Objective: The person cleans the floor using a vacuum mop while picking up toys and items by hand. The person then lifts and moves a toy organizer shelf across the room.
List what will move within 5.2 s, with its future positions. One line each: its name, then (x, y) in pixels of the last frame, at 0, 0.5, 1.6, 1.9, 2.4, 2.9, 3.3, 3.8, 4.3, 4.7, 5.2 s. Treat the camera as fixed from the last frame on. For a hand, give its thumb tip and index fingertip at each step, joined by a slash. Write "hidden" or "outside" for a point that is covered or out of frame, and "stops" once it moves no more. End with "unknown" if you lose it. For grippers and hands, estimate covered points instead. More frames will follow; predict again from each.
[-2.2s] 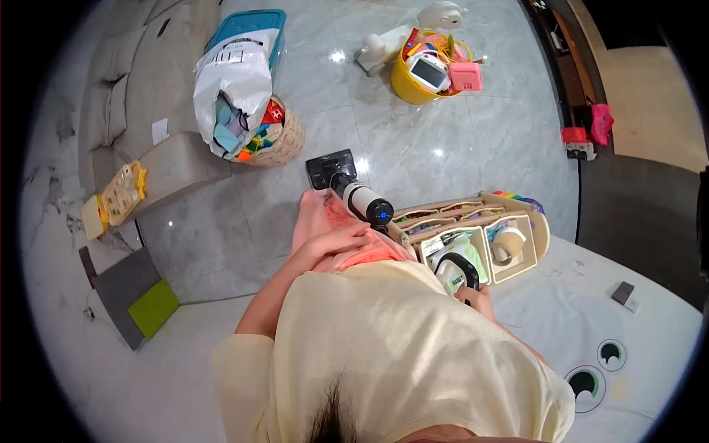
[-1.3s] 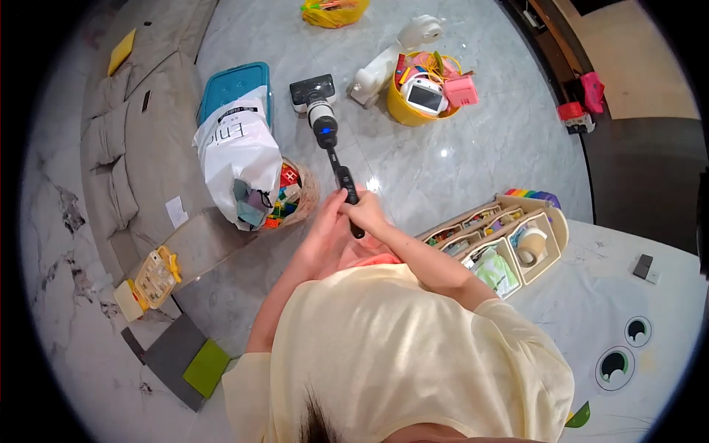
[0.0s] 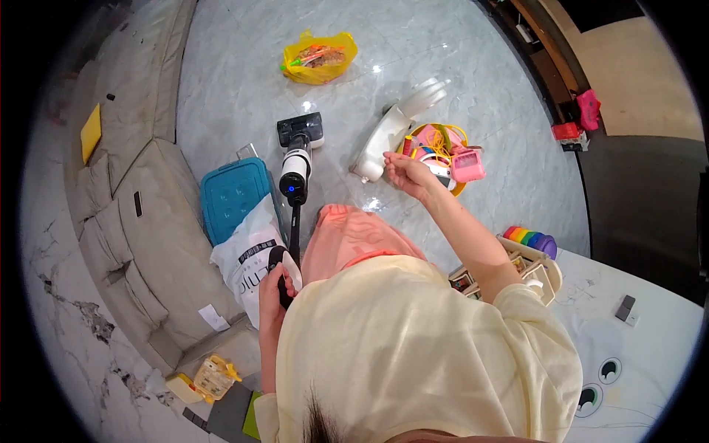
black and white vacuum mop: (295, 179) (277, 111) (276, 108) (275, 103) (272, 98) (285, 108) (354, 154) (364, 228) (365, 243) (381, 271) (425, 309)
left hand: (279, 264)/(285, 275) (240, 210)/(245, 223) (238, 159)/(238, 166) (233, 161)/(232, 169) (217, 188)/(215, 194) (229, 211)/(225, 210) (291, 226)/(283, 224) (273, 256)/(264, 251) (266, 253)/(258, 237) (302, 269)/(298, 255) (392, 326)/(396, 319)
right hand: (392, 158)/(385, 156) (360, 78)/(353, 82) (326, 25)/(326, 25) (320, 50)/(320, 52) (342, 156)/(345, 158) (371, 227)/(372, 228) (417, 268)/(421, 264) (388, 315)/(387, 314) (348, 322)/(348, 321) (334, 318)/(332, 317) (383, 290)/(382, 286)

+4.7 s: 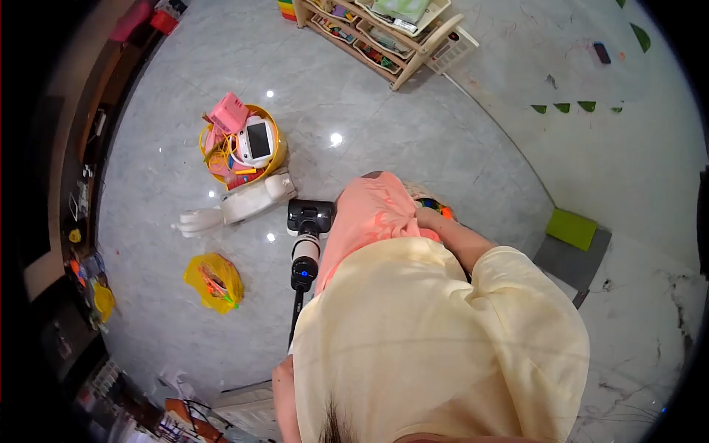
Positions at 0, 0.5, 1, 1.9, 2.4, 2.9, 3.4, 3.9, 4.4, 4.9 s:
black and white vacuum mop: (305, 261) (324, 205) (409, 163) (489, 148) (433, 168) (424, 174) (378, 157) (420, 147) (440, 127) (437, 146)
left hand: (304, 365)/(299, 362) (296, 339)/(287, 338) (367, 306)/(330, 272) (495, 78)/(476, 64) (392, 169)/(387, 169) (357, 200)/(355, 191) (268, 224)/(272, 212) (335, 198)/(334, 185) (386, 179)/(384, 170) (376, 205)/(375, 193)
right hand: (414, 223)/(415, 222) (352, 203)/(350, 203) (358, 243)/(321, 250) (475, 84)/(433, 68) (372, 152)/(366, 148) (384, 175)/(362, 171) (270, 191)/(266, 198) (339, 172)/(344, 170) (378, 156)/(379, 163) (375, 178)/(375, 181)

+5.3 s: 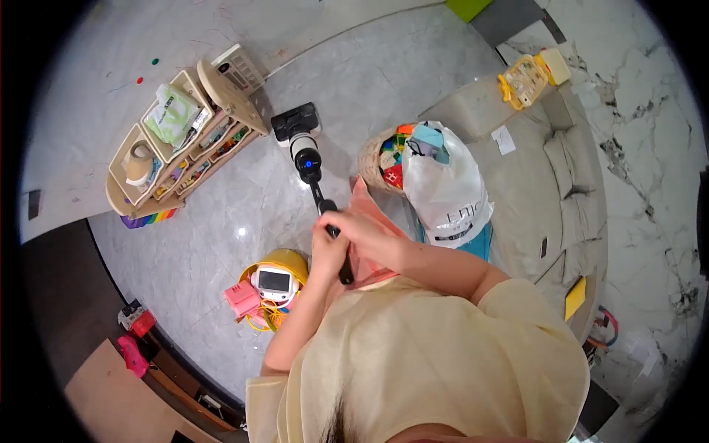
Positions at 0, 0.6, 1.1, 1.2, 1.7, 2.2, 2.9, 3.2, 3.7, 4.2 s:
black and white vacuum mop: (306, 157) (306, 82) (310, 100) (309, 105) (346, 68) (403, 59) (317, 59) (288, 56) (270, 81) (249, 84)
left hand: (345, 231)/(336, 223) (323, 134)/(318, 130) (299, 202)/(296, 194) (280, 209)/(278, 201) (291, 139)/(292, 128) (380, 118)/(381, 110) (285, 137)/(286, 137) (323, 121)/(316, 117) (333, 130)/(320, 120) (297, 134)/(294, 119)
right hand: (322, 216)/(322, 225) (295, 140)/(306, 142) (281, 174)/(279, 184) (266, 179)/(266, 189) (296, 113)/(289, 120) (375, 97)/(372, 105) (261, 126)/(271, 128) (300, 110)/(300, 115) (299, 130)/(309, 138) (274, 111)/(276, 124)

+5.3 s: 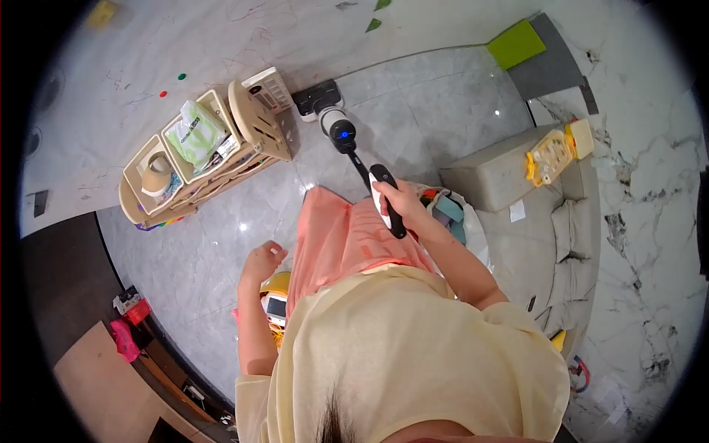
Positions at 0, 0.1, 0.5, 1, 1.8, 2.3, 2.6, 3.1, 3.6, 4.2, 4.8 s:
black and white vacuum mop: (340, 131) (328, 118) (293, 65) (322, 52) (336, 54) (335, 94) (307, 109) (290, 113) (305, 114) (389, 81) (456, 34)
white toy keyboard: (268, 90) (268, 90) (268, 90) (273, 90) (299, 121) (297, 172) (254, 187) (234, 211) (245, 204) (251, 184) (290, 128)
left hand: (286, 252)/(279, 252) (273, 222)/(267, 221) (254, 92)/(252, 89) (258, 74)/(257, 69) (295, 104)/(301, 95) (270, 163)/(267, 154) (235, 194)/(226, 189) (214, 225)/(202, 222) (224, 221)/(213, 219) (234, 198)/(221, 190) (284, 112)/(268, 104)
right hand: (378, 184)/(380, 195) (368, 175)/(373, 185) (352, 104)/(358, 109) (367, 72)/(374, 79) (388, 86)/(395, 92) (376, 191)/(385, 182) (333, 204)/(346, 201) (303, 189)/(308, 188) (329, 165)/(332, 171) (410, 124)/(410, 131) (490, 76)/(491, 83)

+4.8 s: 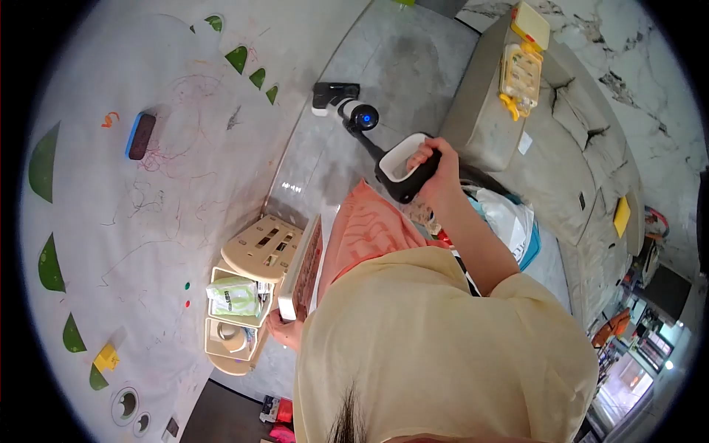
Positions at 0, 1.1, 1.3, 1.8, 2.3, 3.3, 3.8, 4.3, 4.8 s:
black and white vacuum mop: (359, 116) (388, 72) (394, 94) (446, 72) (479, 21) outside (458, 8) (473, 23) (479, 45)
white toy keyboard: (301, 268) (265, 157) (265, 142) (307, 86) (352, 16) outside outside (457, 7) (471, 20)
left hand: (300, 309)/(285, 313) (226, 164)/(215, 152) (227, 139)/(216, 130) (286, 59)/(278, 45) outside outside outside outside (490, 1)/outside
right hand: (431, 142)/(436, 150) (379, 155)/(383, 160) (384, 187)/(387, 194) (419, 142)/(418, 156) (464, 65)/(466, 72) outside/(450, 6) outside outside outside

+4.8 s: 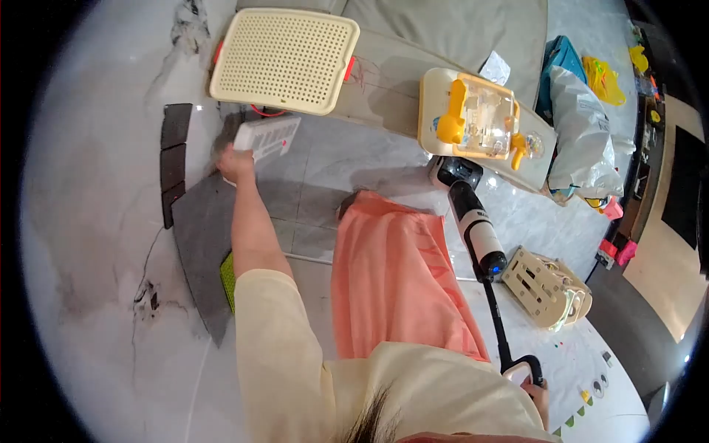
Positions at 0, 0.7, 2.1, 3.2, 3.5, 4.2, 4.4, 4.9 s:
black and white vacuum mop: (482, 241) (470, 227) (479, 233) (466, 243) (474, 246) (483, 251) (493, 254) (551, 286)
white toy keyboard: (268, 137) (249, 125) stops
green building-block baseplate: (229, 279) (229, 279) (229, 279) (248, 255) (244, 254) (256, 256) (266, 254) (278, 267)
left hand: (249, 152)/(233, 146) (229, 128)/(217, 119) (247, 144)/(228, 130) (223, 272)/(214, 267) (222, 273)/(212, 267) (223, 270)/(217, 266) (239, 262)/(230, 256) (304, 287)/(288, 279)
right hand: (527, 385)/(530, 385) (530, 375)/(532, 375) (526, 372)/(533, 371) (528, 370)/(530, 371) (528, 372)/(530, 371) (531, 376)/(538, 370) (534, 376)/(538, 372) (546, 378)/(546, 376)

